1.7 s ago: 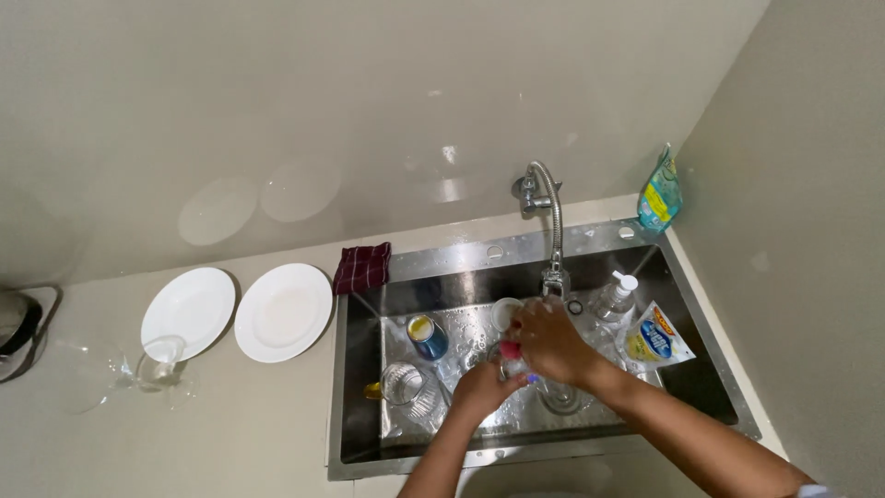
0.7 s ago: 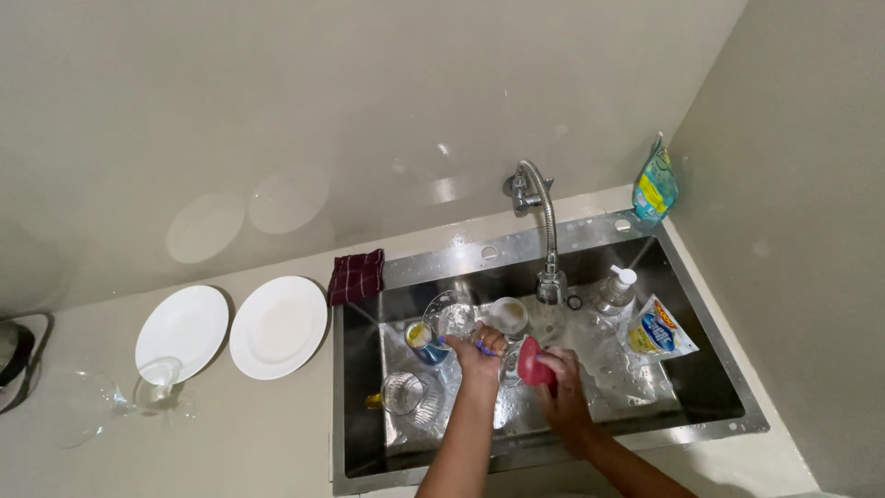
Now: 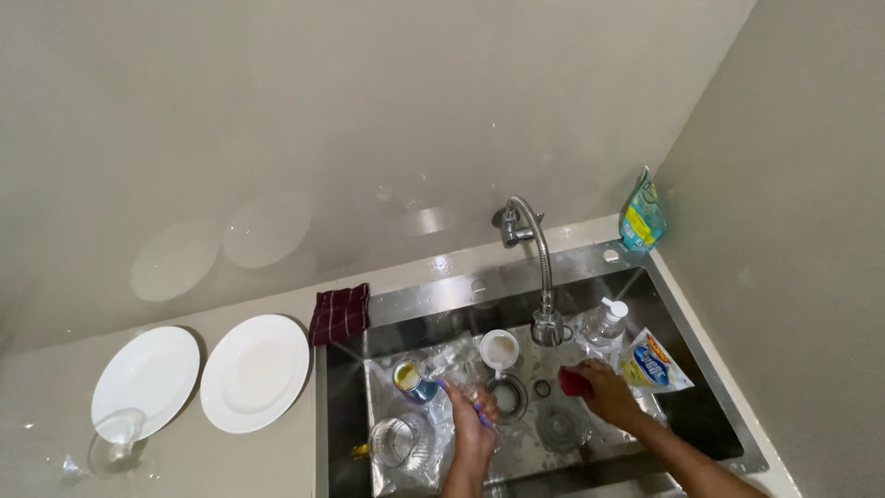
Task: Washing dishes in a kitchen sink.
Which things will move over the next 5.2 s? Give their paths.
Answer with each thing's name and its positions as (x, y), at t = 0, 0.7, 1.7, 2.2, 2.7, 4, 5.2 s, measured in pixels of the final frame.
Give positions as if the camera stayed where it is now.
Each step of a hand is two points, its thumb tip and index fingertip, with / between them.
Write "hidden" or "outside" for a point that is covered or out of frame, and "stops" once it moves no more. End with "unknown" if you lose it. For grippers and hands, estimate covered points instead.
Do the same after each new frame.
clear stemmed glass goblet: (458, 371) (517, 375) (528, 365) (524, 393) (535, 371) stops
red dish sponge: (575, 382) (593, 353) stops
left hand: (438, 380)/(479, 382) (539, 388)/(521, 365) (534, 385)/(525, 402) (536, 401)/(540, 391) (541, 379)/(537, 389) (497, 338)/(497, 344) (549, 386)/(537, 380)
right hand: (578, 392)/(566, 370) (555, 255)/(550, 231) (556, 355)/(547, 352) (531, 397)/(526, 387) (539, 355)/(549, 346) (552, 388)/(539, 369) (563, 348)/(560, 337)

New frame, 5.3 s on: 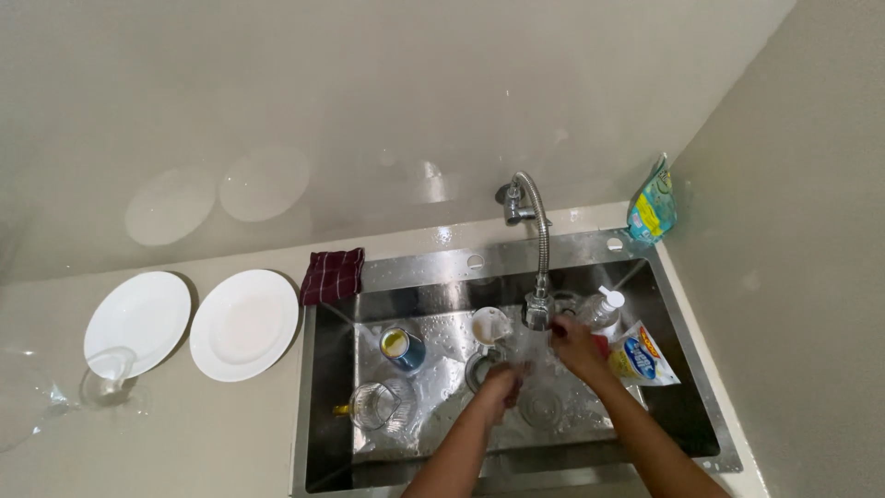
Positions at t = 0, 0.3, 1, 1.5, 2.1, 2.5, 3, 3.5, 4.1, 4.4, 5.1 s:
clear stemmed glass goblet: (526, 351) (488, 361) (500, 350) (488, 348) (349, 365) (220, 375) (213, 385) (202, 391) (191, 368) stops
ribbed glass pitcher with yellow handle: (380, 405) (380, 405) (380, 405) (380, 405) (380, 405) (380, 405) (380, 405) (380, 405) (380, 405) (380, 405) (398, 386)
chrome faucet with flexible spout: (542, 234) (542, 234) (543, 201) (580, 202) stops
left hand: (532, 365)/(522, 374) (503, 376)/(496, 380) (516, 383)/(512, 395) (488, 360)/(496, 370) (336, 414)/(317, 372) (161, 417)/(181, 397) (156, 415)/(173, 400) (142, 423)/(171, 409) (138, 414)/(184, 401) (243, 426)/(262, 422) (378, 413)/(371, 384)
right hand: (551, 335)/(548, 325) (558, 336)/(549, 331) (538, 199)/(534, 191) (551, 275)/(544, 292) (364, 356)/(357, 346) (241, 362)/(227, 349) (220, 374)/(215, 355) (210, 384)/(208, 363) (238, 412)/(247, 379) (418, 402)/(419, 383) (538, 412)/(542, 393)

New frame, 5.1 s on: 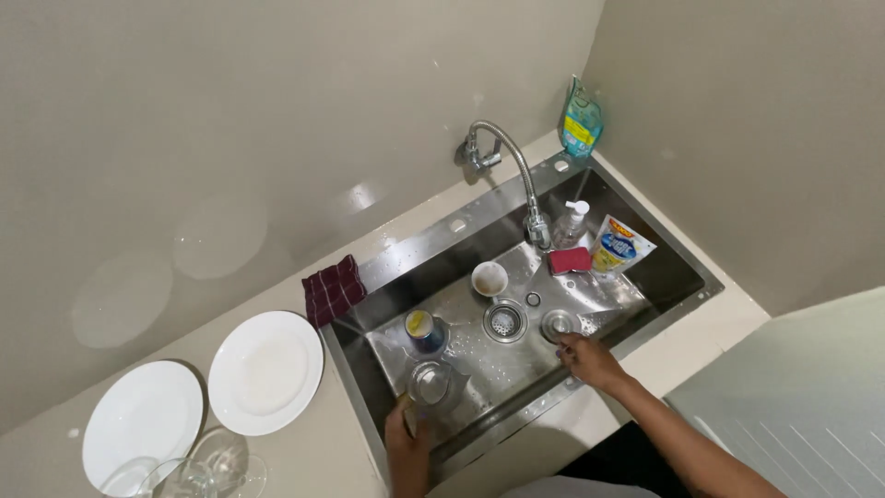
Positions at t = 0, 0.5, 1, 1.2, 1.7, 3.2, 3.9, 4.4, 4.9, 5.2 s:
red dish sponge: (568, 260) (573, 250) (566, 269) (559, 296) (514, 305) (496, 338) (515, 294) (496, 279) (513, 296) (498, 314)
ribbed glass pitcher with yellow handle: (434, 386) (445, 368) (447, 361) (459, 354) (514, 329) (502, 345) (496, 318) (503, 313) (497, 334) (520, 354)
left hand: (425, 420)/(406, 397) (413, 408)/(399, 380) (416, 410)/(420, 401) (442, 392)/(437, 386) (483, 348)/(480, 337) (465, 296)/(452, 297) (434, 327)/(448, 322) (429, 336)/(433, 317) (429, 321)/(429, 317) (462, 302)/(467, 307)
right hand: (560, 353)/(555, 337) (579, 275)/(572, 248) (573, 271)/(568, 261) (559, 291)/(562, 284) (515, 307)/(499, 293) (512, 331)/(483, 332) (516, 302)/(504, 281) (501, 294)/(485, 265) (526, 309)/(507, 282) (515, 324)/(491, 315)

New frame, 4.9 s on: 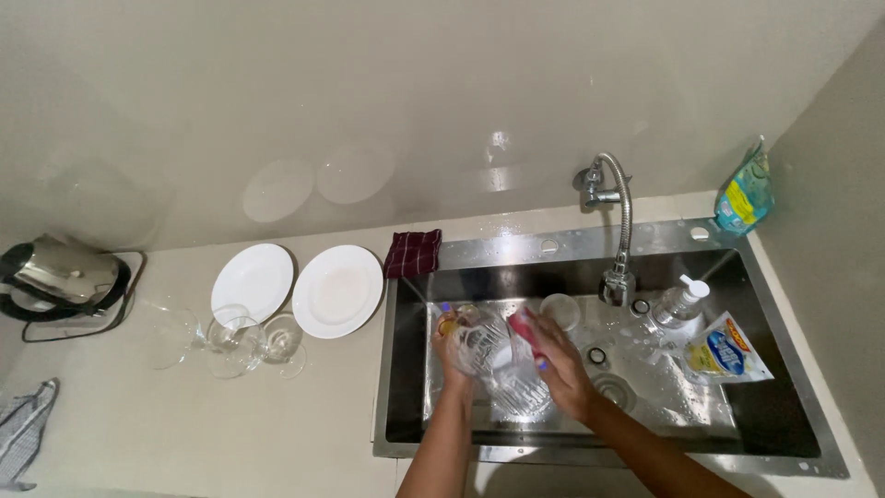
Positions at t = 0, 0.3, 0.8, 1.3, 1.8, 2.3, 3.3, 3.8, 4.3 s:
red dish sponge: (526, 333) (506, 343) (510, 377) (528, 380) (524, 391) (554, 375) (657, 356) stops
ribbed glass pitcher with yellow handle: (499, 360) (502, 391) (509, 414) (513, 405) (519, 423) (508, 387) (564, 359) (614, 363) (568, 349)
left hand: (458, 316)/(460, 313) (491, 314)/(494, 321) (498, 375)/(506, 336) (506, 387)/(507, 340) (535, 409)/(512, 363) (444, 356)/(468, 333) (523, 341)/(531, 343) (593, 331)/(598, 325) (529, 341)/(531, 343)
right hand: (536, 351)/(528, 318) (522, 360)/(502, 340) (530, 402)/(505, 381) (547, 407)/(529, 384) (540, 421)/(528, 421) (552, 343)/(543, 345) (626, 204)/(632, 174) (631, 250)/(646, 216) (594, 346)/(593, 335)

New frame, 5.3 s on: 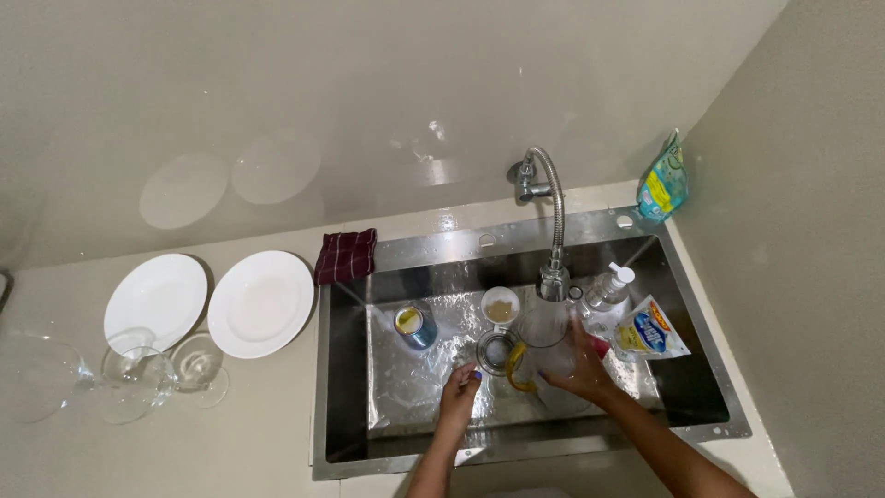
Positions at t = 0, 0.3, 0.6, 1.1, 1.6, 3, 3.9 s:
ribbed glass pitcher with yellow handle: (552, 354) (533, 351) (518, 346) (543, 342) (557, 353) (513, 350) (521, 371)
left hand: (477, 376)/(474, 364) (485, 367)/(480, 351) (495, 368)/(478, 351) (526, 330)/(535, 340) (548, 332)/(539, 317) (486, 343)/(492, 339) (476, 369)/(487, 372)
right hand: (534, 357)/(572, 297) (529, 338)/(544, 305) (525, 314)/(512, 321) (558, 301)/(535, 310) (579, 302)/(568, 307) (535, 277)/(537, 259) (544, 306)/(535, 301)

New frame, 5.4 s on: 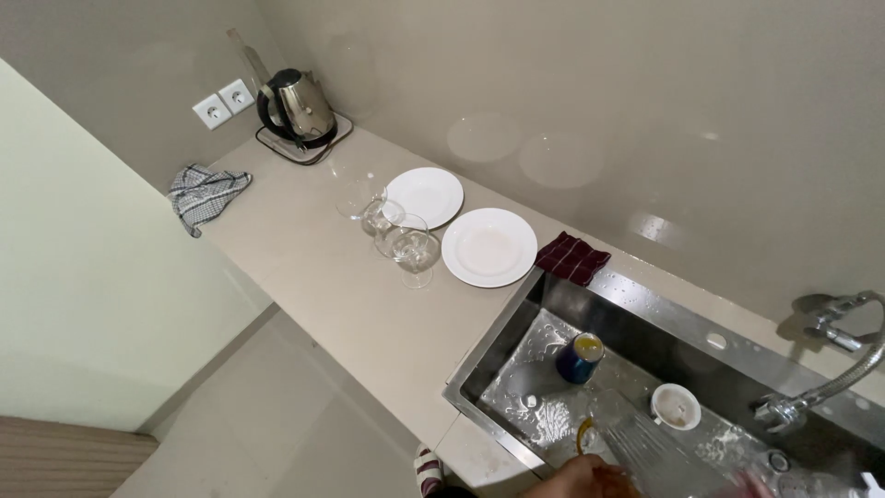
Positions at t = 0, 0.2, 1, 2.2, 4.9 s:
ribbed glass pitcher with yellow handle: (650, 450) (647, 449) (624, 406) (305, 243) hidden
right hand: (828, 451)/(840, 428) (737, 463)/(754, 434) (694, 426)/(702, 411) (519, 383)/(555, 354) (556, 483)/(573, 464)

